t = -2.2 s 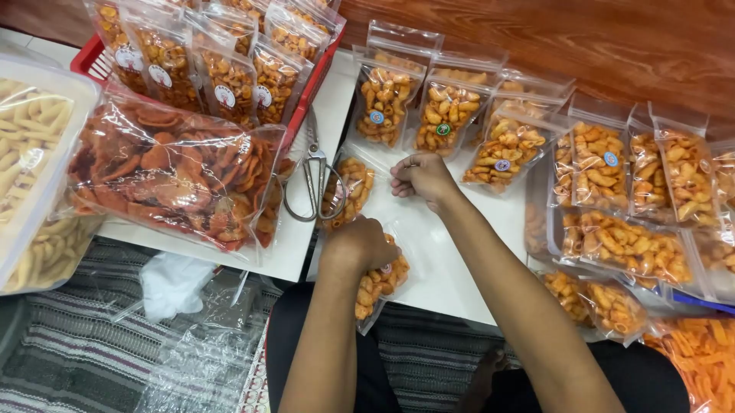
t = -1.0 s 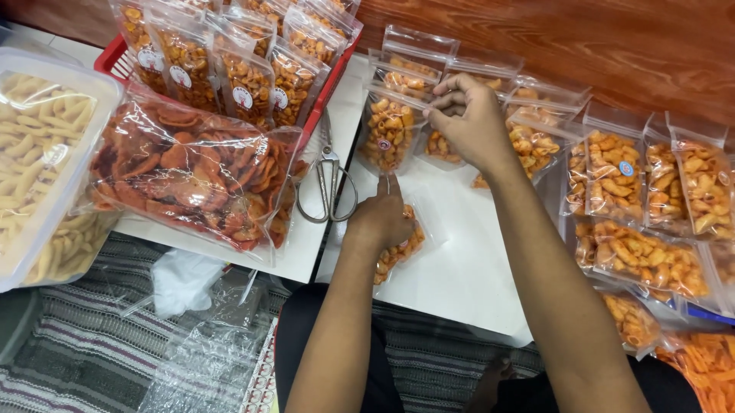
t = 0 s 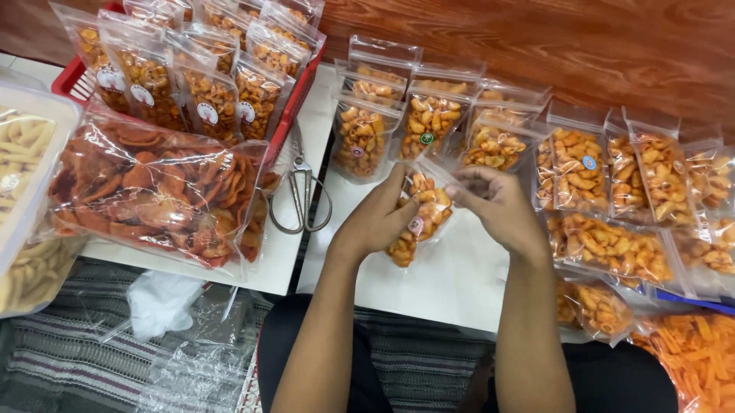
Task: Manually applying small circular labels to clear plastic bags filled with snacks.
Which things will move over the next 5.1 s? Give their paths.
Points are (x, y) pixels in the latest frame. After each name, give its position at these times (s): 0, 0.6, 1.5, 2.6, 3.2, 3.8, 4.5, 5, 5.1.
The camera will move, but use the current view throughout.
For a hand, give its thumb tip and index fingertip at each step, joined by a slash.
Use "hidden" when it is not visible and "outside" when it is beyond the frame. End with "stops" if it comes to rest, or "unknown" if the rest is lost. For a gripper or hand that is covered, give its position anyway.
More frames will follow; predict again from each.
snack bag with pink label: (418, 215) (420, 156) (424, 153) (431, 152) stops
snack bag with orange label: (664, 174) (664, 174) (664, 174) (664, 174) (664, 174) (665, 170) (722, 145) (402, 228) (382, 221)
left hand: (417, 205)/(419, 185) (389, 208)/(381, 221) (416, 221)/(419, 192) (427, 224)/(432, 205) (503, 249)/(512, 236) (594, 242)/(601, 224) (564, 240)/(575, 222) (398, 271)/(392, 274) (385, 264)/(375, 257)
right hand: (447, 194)/(449, 175) (441, 138)/(436, 132) (445, 132)/(442, 112) (541, 116)/(538, 94) (700, 167)/(702, 149) (631, 204)/(695, 176) (725, 194)/outside (427, 255)/(422, 229) (412, 246)/(403, 222)

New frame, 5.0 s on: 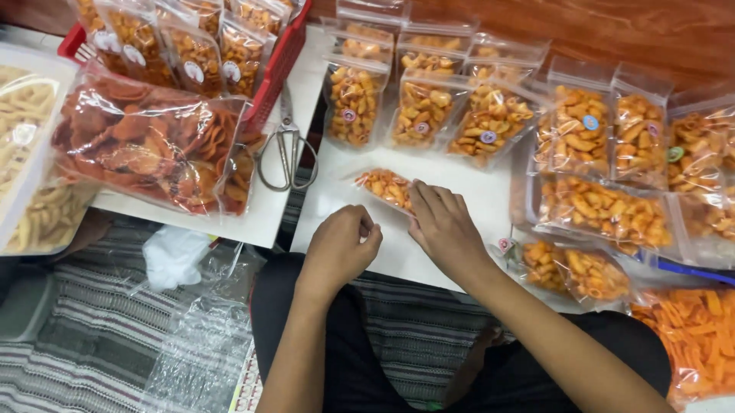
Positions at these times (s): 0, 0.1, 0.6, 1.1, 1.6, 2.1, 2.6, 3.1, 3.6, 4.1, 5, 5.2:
snack bag with orange label: (389, 189) (369, 182) (356, 173) stops
snack bag with blue label: (579, 128) (579, 128) (579, 128) (579, 128) (579, 128) (580, 120) (584, 120) (617, 93) (580, 105) (444, 192) (441, 197) (436, 206)
left hand: (378, 228)/(374, 232) (367, 221)/(359, 215) (367, 221)/(344, 198) (366, 222)/(346, 206) (427, 223)/(421, 215) (526, 176)/(521, 166) (490, 189)/(485, 169) (489, 185)/(483, 167) (484, 189)/(481, 179) (418, 220)/(407, 212) (403, 193)/(410, 180) (399, 168)/(419, 143)
right hand: (412, 216)/(407, 190) (399, 208)/(389, 183) (381, 207)/(375, 180) (377, 207)/(379, 178) (495, 163)/(496, 151) (538, 152)/(610, 113) (556, 140)/(620, 111) (584, 139)/(631, 111) (570, 163)/(613, 103) (458, 229)/(458, 178) (458, 233)/(451, 183) (436, 222)/(467, 156)

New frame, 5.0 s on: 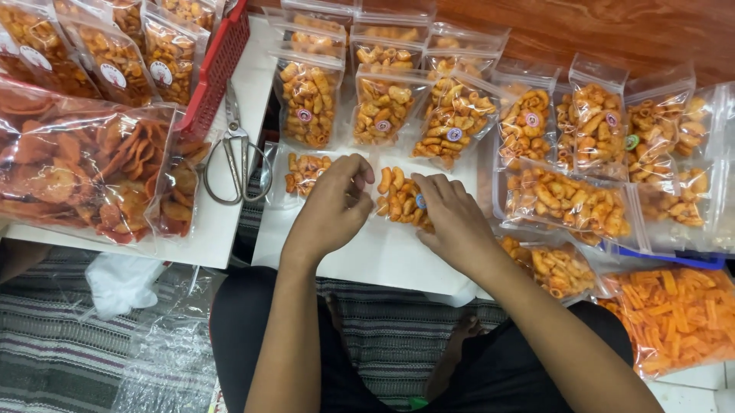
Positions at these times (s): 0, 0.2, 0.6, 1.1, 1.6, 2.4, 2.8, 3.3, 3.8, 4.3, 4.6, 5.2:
snack bag with blue label: (405, 197) (400, 210) (394, 216) (387, 191) (404, 196) (410, 187) stops
snack bag with pink label: (598, 123) (598, 123) (598, 123) (598, 123) (598, 123) (598, 123) (598, 123) (598, 123) (598, 123) (598, 123) (598, 123) (598, 105)
left hand: (364, 197)/(371, 183) (356, 174)/(375, 145) (404, 160)/(394, 120) (361, 207)/(349, 176) (382, 179)/(355, 160) (378, 207)/(376, 184) (405, 213)/(409, 190) (458, 205)/(444, 175) (451, 209)/(437, 171) (453, 207)/(437, 168) (465, 193)/(448, 176) (584, 161)/(573, 135)
right hand: (425, 233)/(415, 182) (400, 227)/(428, 155) (446, 176)/(444, 169) (438, 200)/(454, 144) (417, 233)/(414, 171) (419, 237)/(419, 205) (435, 234)/(428, 203) (480, 91)/(472, 43) (481, 85)/(472, 82) (487, 82)/(481, 61) (579, 58)/(581, 40) (566, 129)/(616, 109)

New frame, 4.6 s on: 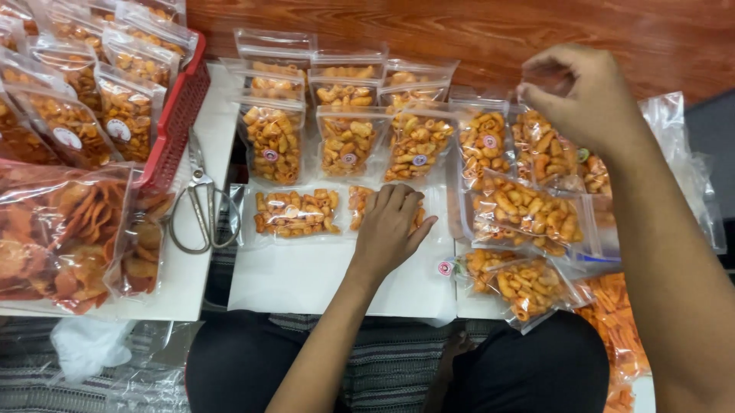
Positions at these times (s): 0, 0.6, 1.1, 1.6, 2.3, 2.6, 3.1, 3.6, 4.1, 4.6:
snack bag with pink label: (542, 143) (559, 127) (566, 124) (621, 86) (316, 270) (281, 282) (275, 280) (295, 279) stops
snack bag with green label: (595, 170) (595, 170) (595, 170) (595, 170) (595, 170) (595, 170) (595, 170) (584, 136) (587, 138) (624, 98)
left hand: (436, 218)/(418, 203) (542, 179)/(530, 155) (547, 160)/(545, 124) (568, 150)/(582, 114) (317, 336)/(305, 344) (286, 301)/(277, 295) (296, 294)/(287, 299) (494, 213)/(487, 186) (515, 210)/(509, 184) (503, 201)/(502, 176)
right hand: (523, 89)/(523, 72) (523, 151)/(566, 128) (534, 137)/(581, 109) (567, 123)/(631, 62) (335, 300)/(317, 244) (301, 309)/(277, 262) (316, 305)/(292, 257) (562, 140)/(567, 122) (590, 151)/(627, 107) (641, 111)/outside

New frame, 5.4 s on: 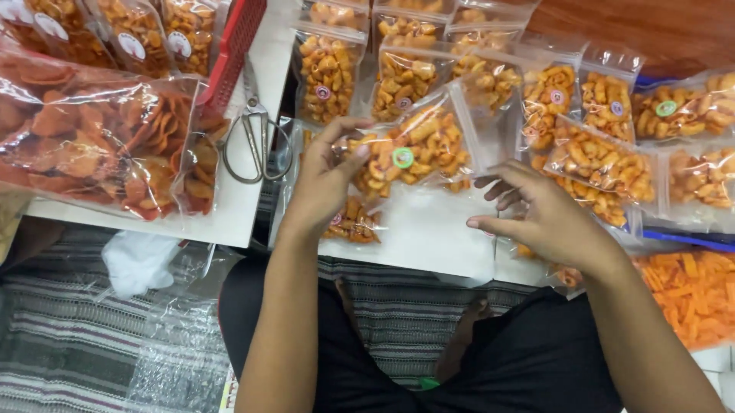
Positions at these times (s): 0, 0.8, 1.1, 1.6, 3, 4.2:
snack bag with green label: (413, 149) (423, 216) (407, 202) (429, 221) (415, 219) (433, 227)
snack bag with green label: (682, 111) (682, 111) (682, 111) (682, 111) (682, 111) (707, 95)
left hand: (368, 148)/(373, 127) (393, 192)/(403, 179) (370, 177)/(382, 166) (405, 196)/(409, 184) (375, 207)/(380, 186) (615, 189)/(633, 152)
right hand: (474, 226)/(472, 186) (485, 224)/(478, 193) (478, 236)/(477, 228) (484, 236)/(497, 242) (426, 251)/(419, 208) (647, 97)/(656, 79)

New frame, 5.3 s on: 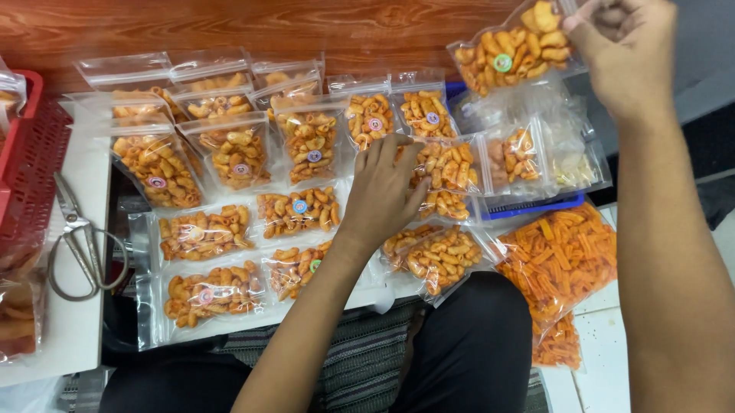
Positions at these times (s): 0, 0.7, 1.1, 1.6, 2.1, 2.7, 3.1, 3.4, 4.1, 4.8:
snack bag with green label: (516, 53) (285, 206) (206, 225) (211, 226) (185, 236) (186, 235) (193, 236) stops
snack bag with purple label: (426, 115) (426, 115) (426, 115) (426, 115) (426, 115) (426, 115) (426, 115) (422, 115) (432, 107) (400, 84)
left hand: (428, 177)/(419, 150) (252, 245)/(260, 197) (214, 251)/(214, 222) (212, 282)/(218, 293) (207, 276)/(186, 274) (210, 275)/(193, 277) (283, 253)/(277, 256) (398, 211)/(390, 170) (414, 194)/(418, 167) (367, 179)/(340, 137)
right hand: (568, 20)/(581, 24) (271, 177)/(267, 162) (224, 285)/(209, 205) (243, 266)/(205, 209) (213, 269)/(174, 219) (212, 278)/(175, 219) (331, 199)/(315, 158) (420, 115)/(443, 82) (420, 121)/(468, 65) (386, 87)/(433, 22)

